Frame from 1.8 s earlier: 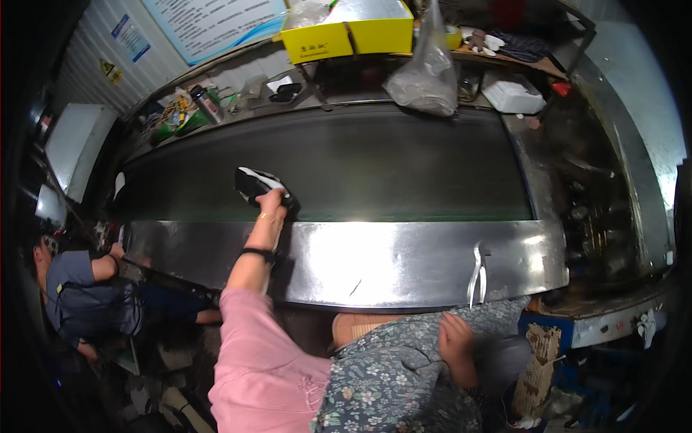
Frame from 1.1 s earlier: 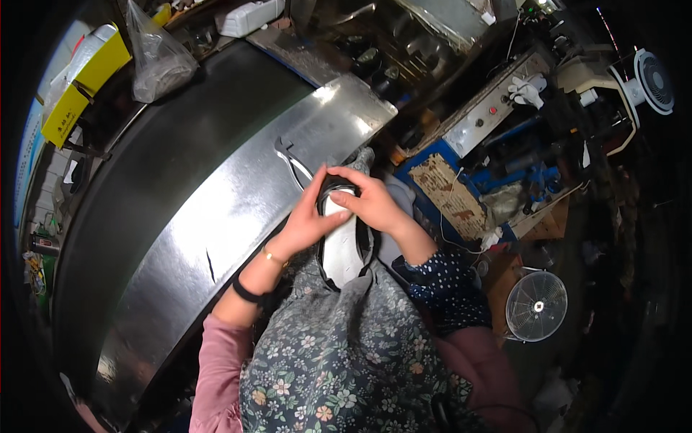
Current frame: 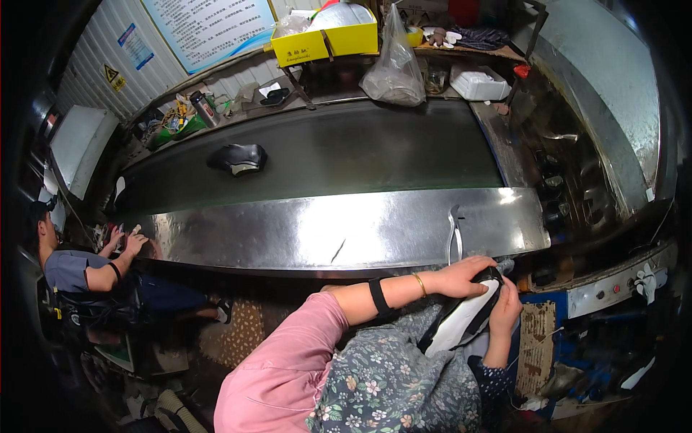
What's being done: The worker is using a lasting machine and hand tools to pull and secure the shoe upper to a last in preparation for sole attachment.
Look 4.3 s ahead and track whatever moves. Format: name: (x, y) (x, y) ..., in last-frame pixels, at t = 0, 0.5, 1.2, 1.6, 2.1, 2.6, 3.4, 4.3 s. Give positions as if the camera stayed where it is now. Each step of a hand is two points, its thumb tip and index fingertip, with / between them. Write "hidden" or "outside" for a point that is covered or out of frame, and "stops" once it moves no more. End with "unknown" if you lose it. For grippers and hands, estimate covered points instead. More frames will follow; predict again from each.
black leather shoe on a last: (463, 314) (449, 313) (466, 314) (453, 295) (458, 308) (438, 330) (438, 330) (444, 340)
metal lasting pliers: (454, 232) (454, 232) (454, 232) (454, 232) (454, 232) (465, 244) (448, 343) (455, 348)
left hand: (484, 290)/(495, 265) (464, 285)/(470, 266) (475, 277)/(481, 268) (460, 264)/(447, 268) (422, 324)/(437, 292) (413, 341)/(431, 320) (414, 344)/(433, 319) (428, 352)/(430, 325)
right hand: (504, 290)/(504, 280) (465, 313)/(457, 307) (458, 321)/(469, 311) (445, 296)/(466, 294) (489, 258)/(503, 247) (464, 250)/(463, 256) (447, 363)/(452, 363) (445, 367)/(452, 373)

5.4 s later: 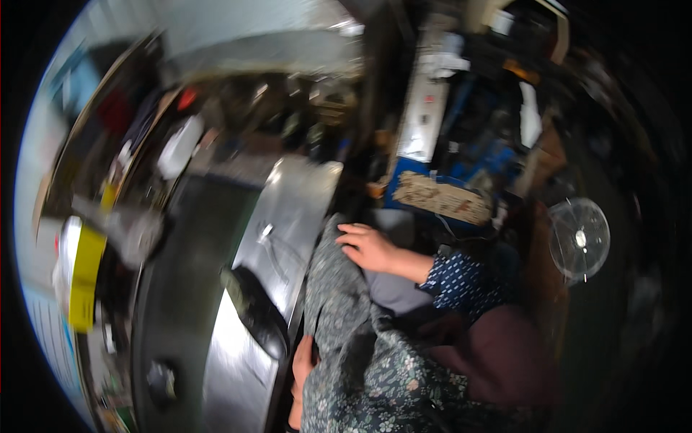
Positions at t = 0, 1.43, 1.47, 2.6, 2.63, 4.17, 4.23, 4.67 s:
black leather shoe on a last: (256, 312) (256, 312) (256, 312) (316, 263) (335, 251) (535, 105) (533, 97) (533, 93)
black leather shoe on a last: (528, 115) (376, 326) (374, 324) (258, 127) stops
left hand: (318, 355)/(309, 338) (366, 344)/(352, 313) (357, 343)/(341, 315) (294, 291)/(273, 266) (307, 291)/(285, 261) (317, 305)/(309, 296) (308, 299)/(299, 288) (257, 244)/(241, 232)
right hand: (348, 248)/(341, 239) (379, 309)/(359, 303) (380, 306)/(361, 302) (331, 286)/(323, 238) (349, 272)/(340, 224) (521, 114)/(530, 93) (520, 107)/(528, 87) (397, 156)/(390, 141)

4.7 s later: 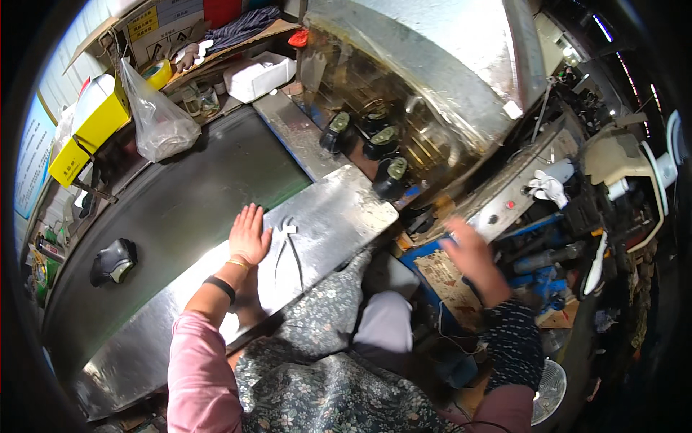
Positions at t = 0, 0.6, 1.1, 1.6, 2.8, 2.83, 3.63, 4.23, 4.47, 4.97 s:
black leather shoe on a last: (591, 263) (591, 263) (591, 263) (600, 256) (575, 269) (576, 272) (304, 354) (347, 131) stops
black leather shoe on a last: (114, 262) (114, 262) (114, 262) (114, 262) (114, 262) (114, 262) (114, 262) (114, 262) (129, 249) (130, 267)
left hand: (271, 229)/(262, 207) (275, 235)/(263, 214) (265, 231)/(256, 211) (244, 248)/(236, 232) (283, 317)/(286, 303) (293, 321)/(296, 307) (276, 359)/(268, 324) (133, 273)/(124, 255) (114, 266)/(106, 253) (142, 286)/(142, 281)
right hand: (455, 242)/(459, 224) (318, 140)/(322, 136) (383, 306)/(382, 296) (585, 262)/(593, 259) (558, 291)/(584, 285) (557, 302)/(582, 297) (340, 350)/(324, 342) (322, 235)/(326, 212) (377, 338)/(380, 324) (382, 314)/(379, 305)

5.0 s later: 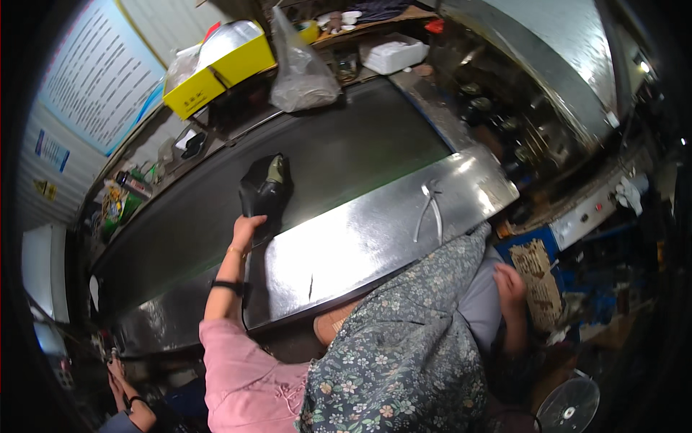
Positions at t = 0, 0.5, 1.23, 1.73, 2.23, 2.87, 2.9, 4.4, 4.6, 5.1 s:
black leather shoe on a last: (265, 195) (475, 279) (465, 311) (446, 297) (452, 294) (458, 294) (457, 292) (607, 283) (641, 287) (643, 283)
left hand: (264, 218)/(262, 215) (410, 253)/(431, 250) (465, 286)/(469, 257) (451, 272)/(449, 248) (459, 268)/(455, 248) (460, 248)/(463, 242) (459, 245)/(462, 241) (434, 305)/(440, 287) (422, 301)/(430, 291) (425, 298)/(433, 288)
right hand: (500, 275)/(499, 267) (500, 266)/(520, 243) (465, 288)/(467, 266) (460, 288)/(445, 285) (455, 284)/(465, 276) (459, 293)/(461, 278) (459, 291)/(461, 275) (596, 303)/(615, 288) (633, 291)/(646, 285) (633, 289)/(645, 279)

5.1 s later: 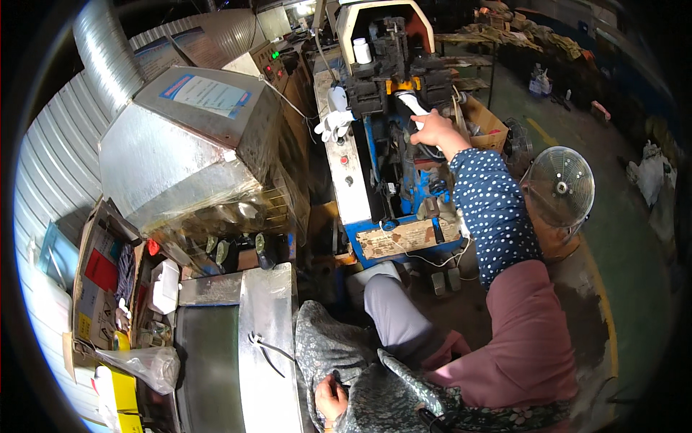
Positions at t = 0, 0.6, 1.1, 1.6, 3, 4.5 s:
black leather shoe on a last: (418, 119) (408, 114) (409, 93) (415, 95) stops
black leather shoe on a last: outside outside outside outside (323, 396) (318, 383)
left hand: (337, 386)/(330, 378) (340, 381)/(334, 375) outside outside (314, 380)/(288, 369) (282, 367)/(291, 353)
right hand: (415, 140)/(413, 117) (402, 143)/(401, 118) (392, 122)/(383, 110) (403, 297)/(399, 289) (306, 376)/(295, 372) (334, 374)/(335, 358)

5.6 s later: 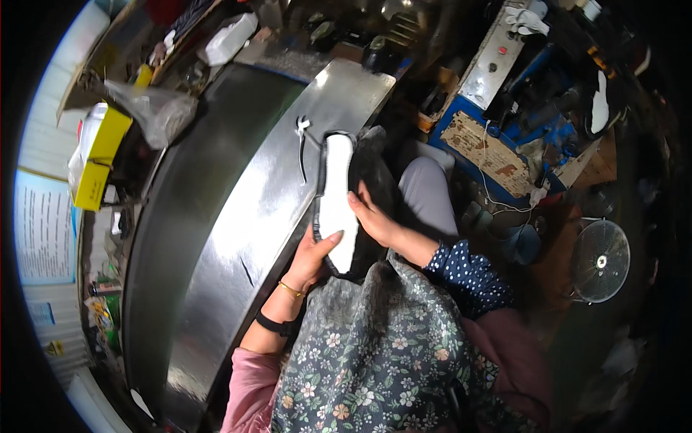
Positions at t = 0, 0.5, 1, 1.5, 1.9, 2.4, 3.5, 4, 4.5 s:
black leather shoe on a last: (597, 104) (603, 101) (562, 80) (347, 225) (346, 106) (329, 43) stops
black leather shoe on a last: (339, 204) (252, 212) (246, 210) (246, 210) (239, 211) (282, 200) (592, 92) (588, 84) (615, 84)
left hand: (339, 235)/(335, 216) (287, 265)/(274, 238) (350, 207)/(352, 194) (332, 215)/(333, 200) (252, 208)/(226, 200) (261, 199)/(256, 193) (341, 227)/(340, 217) (314, 236)/(310, 227) (215, 284)/(203, 288)
right hand: (350, 194)/(358, 181) (576, 102)/(597, 94) (549, 122)/(577, 98) (380, 217)/(366, 195) (375, 104)/(377, 105) (299, 215)/(299, 181) (568, 101)/(582, 83) (570, 88)/(580, 74) (595, 72)/(592, 55)

